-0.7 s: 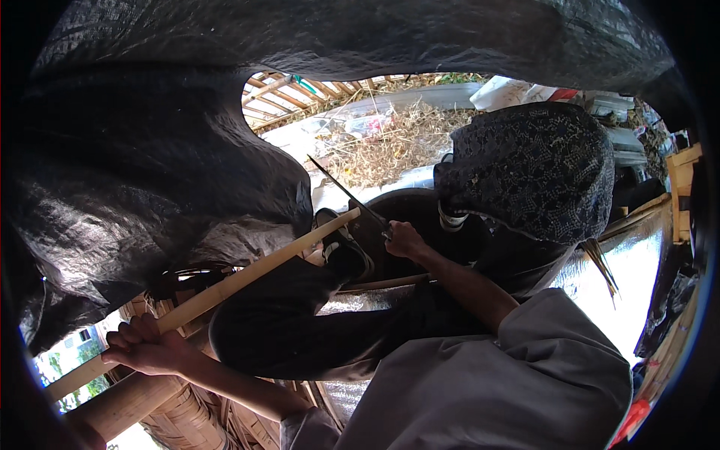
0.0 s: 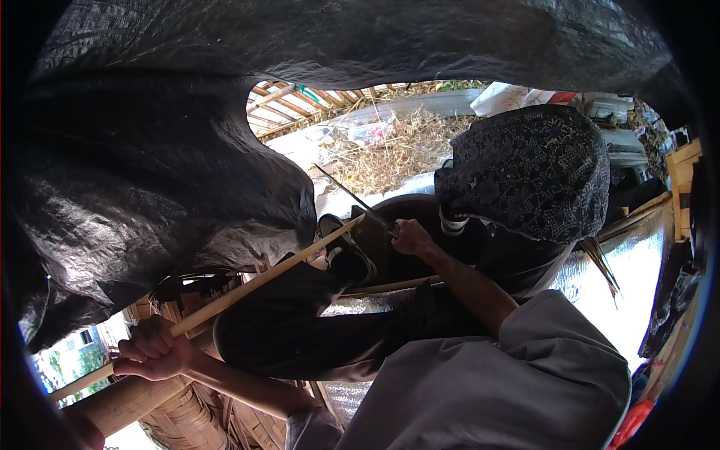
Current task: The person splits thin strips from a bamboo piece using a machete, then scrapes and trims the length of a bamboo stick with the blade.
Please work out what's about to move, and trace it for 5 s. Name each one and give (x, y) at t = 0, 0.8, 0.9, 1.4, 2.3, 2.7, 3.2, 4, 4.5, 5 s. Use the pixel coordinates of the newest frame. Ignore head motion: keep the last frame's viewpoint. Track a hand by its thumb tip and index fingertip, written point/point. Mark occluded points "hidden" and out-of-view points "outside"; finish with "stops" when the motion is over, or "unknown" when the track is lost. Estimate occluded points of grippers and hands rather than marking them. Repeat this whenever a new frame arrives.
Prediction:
long flat bamboo stick: (225, 300) (222, 304) (220, 303) (218, 299) (213, 296) (211, 295) (207, 289) (218, 308) stops
machete: (363, 206) (370, 215) (364, 213) (366, 214) (369, 217) (371, 199) (365, 206) (370, 218) stops

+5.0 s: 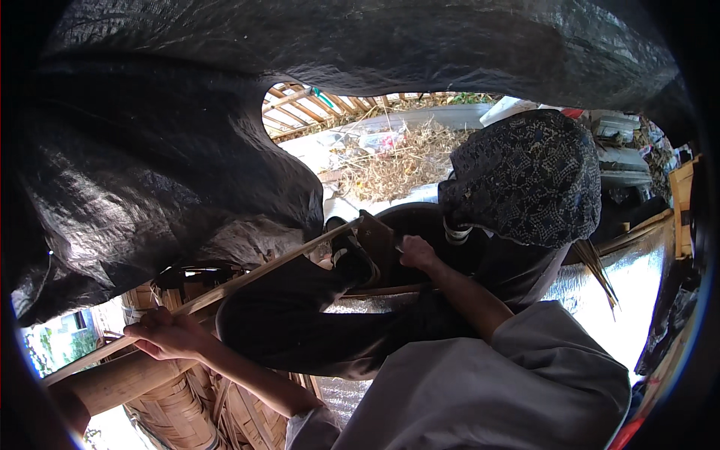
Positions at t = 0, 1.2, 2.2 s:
long flat bamboo stick: (218, 294) (204, 268) (211, 268)
machete: (370, 223) (380, 209) (381, 208)
left hand: (128, 328)/(135, 319) (116, 290)/(109, 264) (121, 291)/(123, 283)

